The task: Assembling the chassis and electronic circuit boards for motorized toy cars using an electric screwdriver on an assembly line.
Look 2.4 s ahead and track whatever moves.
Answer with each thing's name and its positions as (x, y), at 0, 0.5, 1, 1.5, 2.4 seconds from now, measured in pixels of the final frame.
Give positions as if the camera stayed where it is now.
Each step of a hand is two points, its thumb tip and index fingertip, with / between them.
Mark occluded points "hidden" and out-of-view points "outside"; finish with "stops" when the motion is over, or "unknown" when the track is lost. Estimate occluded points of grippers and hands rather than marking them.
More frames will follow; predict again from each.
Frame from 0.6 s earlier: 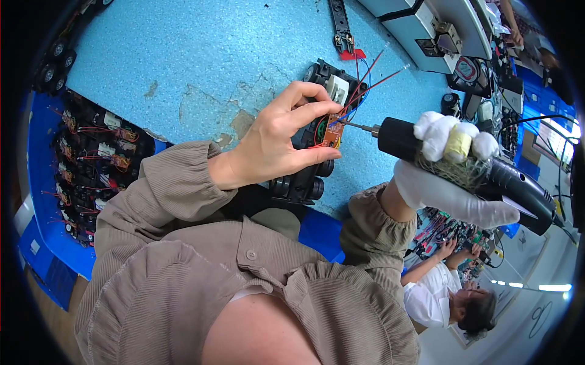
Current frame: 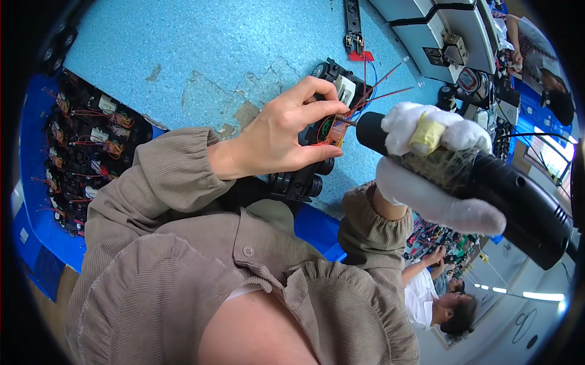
black electric screwdriver: (452, 173) hidden (514, 117) (452, 199) (454, 196)
left hand: (334, 155)/(344, 111) (332, 159)/(343, 119) (321, 153)/(344, 112) (318, 149)/(345, 114) (322, 147)/(347, 112)

